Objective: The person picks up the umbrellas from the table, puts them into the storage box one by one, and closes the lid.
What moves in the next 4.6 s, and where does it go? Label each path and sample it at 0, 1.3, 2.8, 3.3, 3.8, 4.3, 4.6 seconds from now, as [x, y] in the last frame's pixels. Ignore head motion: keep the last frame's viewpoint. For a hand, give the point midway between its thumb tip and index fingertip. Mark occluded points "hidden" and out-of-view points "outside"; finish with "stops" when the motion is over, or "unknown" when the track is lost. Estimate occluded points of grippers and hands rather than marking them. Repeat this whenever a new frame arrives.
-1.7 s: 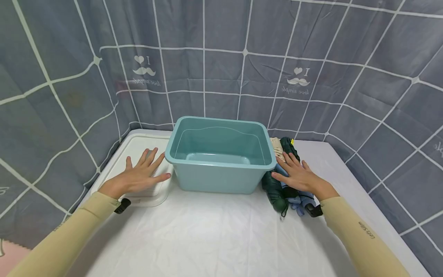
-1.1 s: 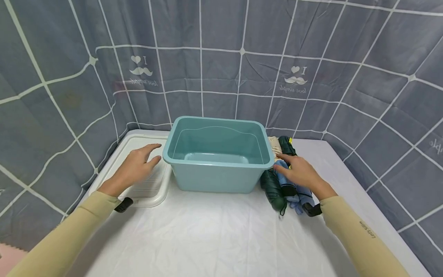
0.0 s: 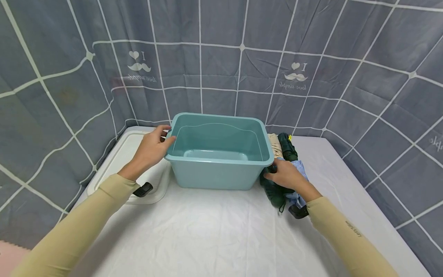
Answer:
dark green folded umbrella: [274, 189] [274, 189] [272, 189] [281, 176] [284, 160] [283, 144] [277, 137]
right hand: [263, 169] [263, 170] [263, 170] [270, 157] [276, 143] [276, 128] [269, 121]

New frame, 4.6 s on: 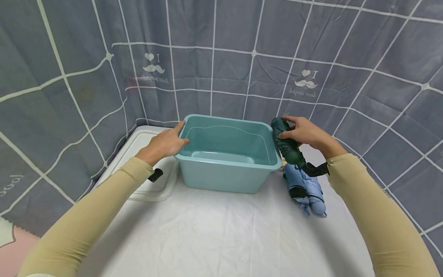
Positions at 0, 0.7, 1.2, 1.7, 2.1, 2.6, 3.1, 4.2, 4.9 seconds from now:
dark green folded umbrella: [287, 142] [256, 134] [237, 135] [220, 141] [212, 145] [203, 149] [199, 151] stops
right hand: [278, 126] [249, 120] [228, 121] [212, 130] [203, 135] [194, 144] [190, 145] [193, 141] [207, 140]

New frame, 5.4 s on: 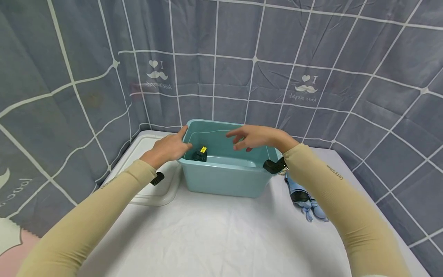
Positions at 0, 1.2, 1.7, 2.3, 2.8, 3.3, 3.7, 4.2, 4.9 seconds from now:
right hand: [226, 142] [276, 145] [287, 151] [293, 159] [295, 166] [295, 170] [293, 173] [293, 176] [290, 177]

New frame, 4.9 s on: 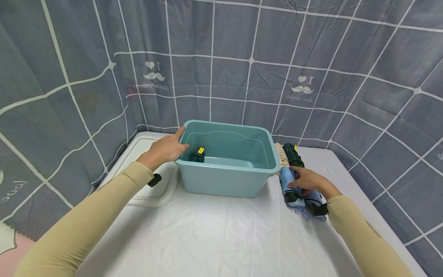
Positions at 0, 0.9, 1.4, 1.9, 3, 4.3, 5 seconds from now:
light blue folded umbrella with black band: [290, 186] [287, 186] [287, 187] [291, 184] [292, 155] [254, 138] [232, 146]
right hand: [288, 177] [283, 177] [282, 176] [284, 172] [286, 141] [248, 125] [224, 133]

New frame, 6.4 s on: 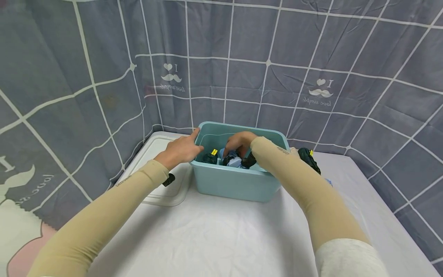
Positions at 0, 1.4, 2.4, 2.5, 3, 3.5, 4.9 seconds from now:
right hand: [221, 156] [219, 158] [221, 152] [222, 151] [229, 147] [247, 142] [300, 148]

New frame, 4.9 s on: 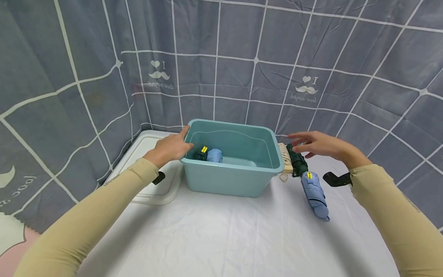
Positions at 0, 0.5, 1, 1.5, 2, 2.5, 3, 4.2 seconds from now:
right hand: [287, 144] [300, 151] [308, 158] [312, 165] [315, 171] [316, 177] [310, 178] [311, 180]

